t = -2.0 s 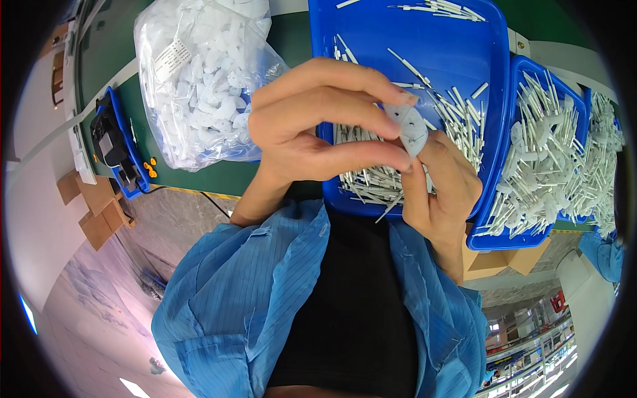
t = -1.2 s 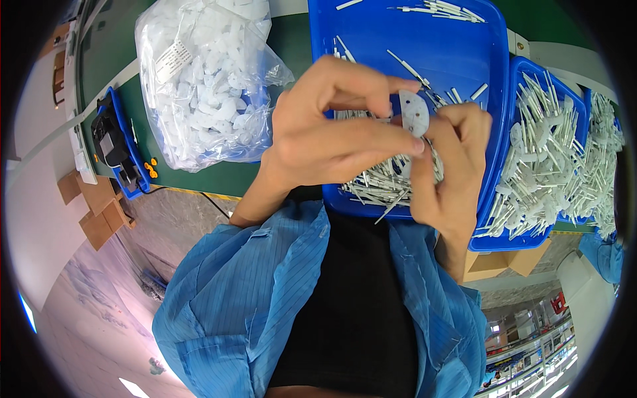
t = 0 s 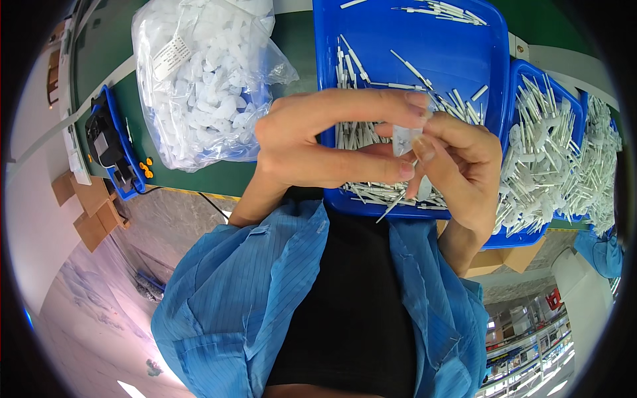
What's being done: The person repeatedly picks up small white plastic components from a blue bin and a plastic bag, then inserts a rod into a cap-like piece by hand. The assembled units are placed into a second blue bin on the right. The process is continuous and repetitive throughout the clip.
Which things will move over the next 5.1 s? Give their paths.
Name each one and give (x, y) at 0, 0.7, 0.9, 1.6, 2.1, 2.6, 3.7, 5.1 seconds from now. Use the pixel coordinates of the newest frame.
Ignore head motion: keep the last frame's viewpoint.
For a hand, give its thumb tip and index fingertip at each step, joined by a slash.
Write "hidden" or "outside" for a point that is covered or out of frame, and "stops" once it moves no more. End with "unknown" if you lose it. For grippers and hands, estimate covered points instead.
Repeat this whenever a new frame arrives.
translucent white curved plastic cap: (405, 138) (390, 139) (394, 110) (388, 74) (397, 78) (409, 90) (423, 122) (402, 69)
thin white rod: hidden hidden (381, 163) (374, 120) (386, 126) (392, 132) hidden (384, 113)
thin white rod: hidden hidden hidden (418, 107) (409, 107) (411, 112) (425, 137) (395, 109)
left hand: (394, 155)/(406, 159) (366, 184)/(361, 86) (370, 136)/(377, 94) (367, 76)/(372, 58) (373, 80)/(377, 62) (387, 102)/(388, 77) (405, 149)/(401, 116) (379, 72)/(385, 55)
right hand: (411, 148)/(398, 130) (435, 92)/(430, 73) (418, 95)/(427, 93) (410, 124)/(420, 95) (402, 125)/(408, 112) (403, 126)/(407, 120) (397, 129)/(418, 112) (422, 119)/(430, 113)

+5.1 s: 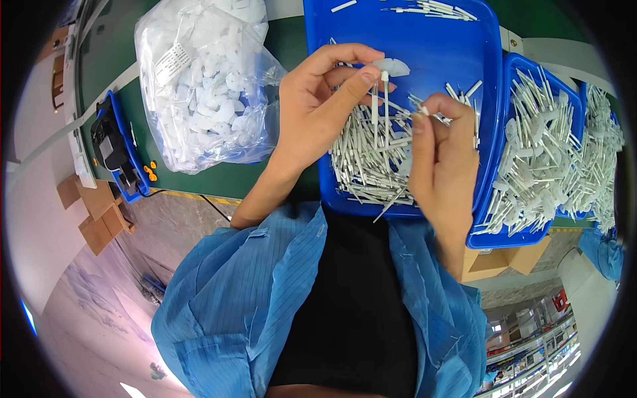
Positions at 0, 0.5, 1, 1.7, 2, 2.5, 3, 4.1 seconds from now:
translucent white curved plastic cap: (391, 68) (396, 76) (386, 68) (378, 64) (368, 53) (374, 59) (369, 58) (387, 79)
thin white rod: (375, 111) (378, 119) (378, 114) (376, 108) (362, 102) (371, 108) (370, 106) (389, 119)
thin white rod: (386, 107) (388, 117) (391, 108) (388, 104) (372, 96) (383, 100) (383, 99) (401, 106)
thin white rod: (423, 109) (419, 118) (439, 62) stops
thin white rod: hidden hidden hidden (404, 98) (402, 169) hidden hidden hidden
thin white rod: hidden hidden hidden hidden hidden hidden (400, 146) (417, 113)
left hand: (369, 72)/(375, 55) (372, 83)/(380, 61) (370, 79)/(368, 58) (367, 76)/(366, 57) (346, 66)/(345, 45) (359, 72)/(355, 51) (362, 70)/(357, 51) (371, 86)/(371, 65)
right hand: (414, 116)/(423, 111) (403, 118)/(409, 116) (446, 136)/(447, 123) (425, 117)/(433, 112) (402, 170)/(409, 154) (430, 101)/(437, 98) (400, 150)/(419, 130) (394, 127)/(415, 106)

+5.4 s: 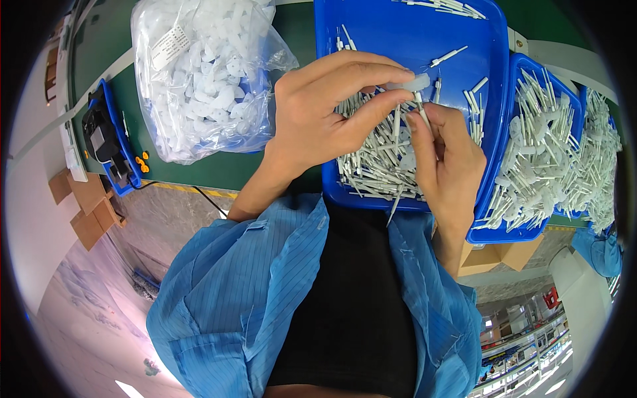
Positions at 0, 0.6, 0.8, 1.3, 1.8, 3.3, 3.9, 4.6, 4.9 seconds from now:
translucent white curved plastic cap: (411, 85) (421, 92) (411, 91) (393, 59) (395, 61) (373, 39) (397, 58) (411, 75) (397, 81)
thin white rod: (396, 127) (390, 116) (388, 113) (382, 104) (387, 108) (363, 92) (379, 105) (390, 120) hidden
thin white rod: hidden hidden hidden (403, 97) (408, 100) (379, 82) (391, 98) (404, 112) hidden
thin white rod: (423, 112) (425, 109) (419, 106) (406, 102) (411, 104) (381, 87) (392, 103) (405, 117) hidden
thin white rod: hidden hidden hidden hidden hidden hidden (415, 87) (425, 94) (416, 94)
left hand: (395, 94)/(401, 74) (402, 107)/(410, 82) (396, 108)/(405, 80) (372, 69)/(380, 48) (378, 71)/(386, 52) (358, 55)/(365, 28) (375, 67)/(385, 42) (388, 87)/(396, 59) (391, 96)/(390, 71)
right hand: (413, 119)/(422, 118) (409, 118)/(421, 104) (405, 115)/(415, 102) (458, 72)/(456, 55) (438, 91)/(444, 84) (433, 105)/(423, 87) (411, 102)/(415, 91) (413, 106)/(418, 100) (410, 103)/(408, 96)

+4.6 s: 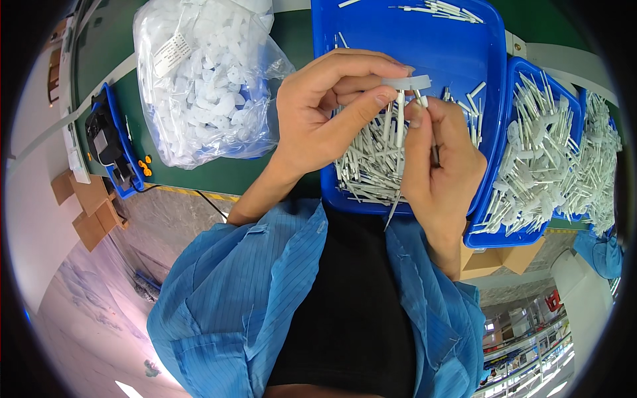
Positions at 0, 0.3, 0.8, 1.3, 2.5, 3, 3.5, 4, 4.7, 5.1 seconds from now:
translucent white curved plastic cap: (408, 83) (394, 89) (402, 99) (404, 125) hidden hidden hidden hidden hidden hidden
translucent white curved plastic cap: hidden hidden hidden hidden hidden hidden (398, 87) (396, 79) (407, 92) (409, 100)
thin white rod: (422, 101) (412, 101) (411, 110) hidden hidden hidden hidden hidden hidden hidden
thin white rod: hidden hidden hidden hidden hidden (421, 88) (405, 189) (415, 114) stops
left hand: (385, 95)/(393, 67) (388, 103)/(387, 79) (387, 114)/(384, 91) (401, 144)/(407, 100) (412, 138)/(408, 111) (408, 169)/(415, 156) (394, 97)/(402, 73) (383, 87)/(386, 63) (390, 105)/(391, 83) (391, 113)/(395, 91)
right hand: (410, 113)/(415, 108) (407, 110)/(405, 103) (392, 116)/(408, 105) (402, 132)/(409, 116) (580, 202)/(576, 189) (433, 103)/(435, 102) (409, 192)/(411, 186) (406, 122)/(413, 111) (410, 128)/(412, 132) (412, 129)/(406, 135)

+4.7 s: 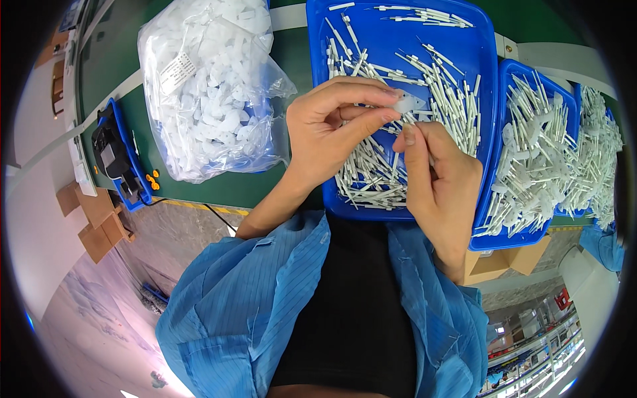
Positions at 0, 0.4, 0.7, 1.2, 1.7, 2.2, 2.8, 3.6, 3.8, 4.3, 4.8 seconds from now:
translucent white curved plastic cap: (402, 103) (404, 111) (407, 121) (408, 130) (407, 126) (401, 116) (370, 91) (390, 106) (390, 102) (400, 117) (405, 121)
thin white rod: (408, 121) (411, 124) (415, 132) (409, 140) (403, 148) (396, 156) (369, 130) (379, 146) (387, 148) (377, 155) hidden
thin white rod: hidden hidden hidden hidden hidden hidden (452, 98) (397, 117) (405, 114) (408, 127) hidden
left hand: (386, 117)/(386, 95) (387, 124)/(390, 104) (392, 124)/(395, 113) (394, 142)/(389, 110) (397, 148)/(395, 131) (394, 137)/(397, 108) (359, 96)/(364, 80) (379, 116)/(378, 90) (379, 120)/(377, 94) (386, 131)/(387, 106) (388, 140)/(390, 109)
right hand: (406, 138)/(408, 141) (408, 139)/(403, 145) (399, 141)/(408, 140) (396, 151)/(402, 137) (400, 148)/(399, 134) (449, 60)/(454, 50) (429, 94)/(440, 87) (394, 128)/(395, 129) (398, 125)/(398, 122) (392, 132)/(400, 124) (404, 137)/(410, 118)

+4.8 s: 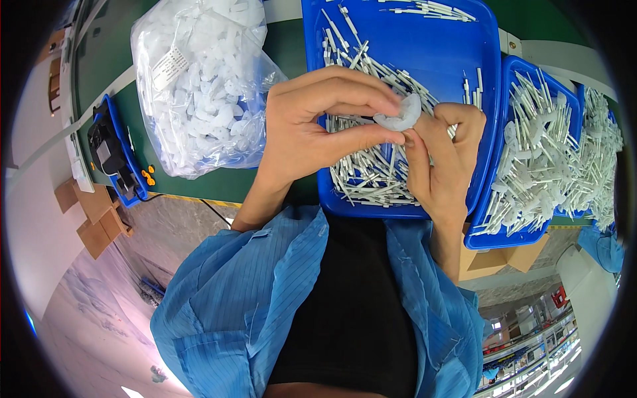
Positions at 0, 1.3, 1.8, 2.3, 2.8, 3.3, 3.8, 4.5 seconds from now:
translucent white curved plastic cap: (402, 116) (386, 83) (389, 103) (391, 116) (391, 128) (410, 131) (392, 133) (429, 125)
thin white rod: hidden (375, 130) (392, 146) (374, 154) hidden hidden hidden hidden
thin white rod: hidden (391, 126) (399, 145) hidden hidden hidden hidden hidden
thin white rod: hidden (401, 104) (405, 112) (401, 125) (427, 161) hidden hidden (432, 141)
left hand: (384, 136)/(387, 104) (368, 95)/(371, 69) (381, 119)/(384, 92) (386, 133)/(383, 106) (388, 146)/(387, 113) (402, 145)/(401, 133) (393, 143)/(391, 113) (410, 129)/(414, 87)
right hand: (401, 133)/(407, 114) (399, 119)/(403, 118) (403, 123)/(401, 122) (383, 132)/(391, 122) (403, 142)/(405, 128) (416, 122)/(403, 116) (446, 102)/(440, 79) (419, 138)/(411, 95)

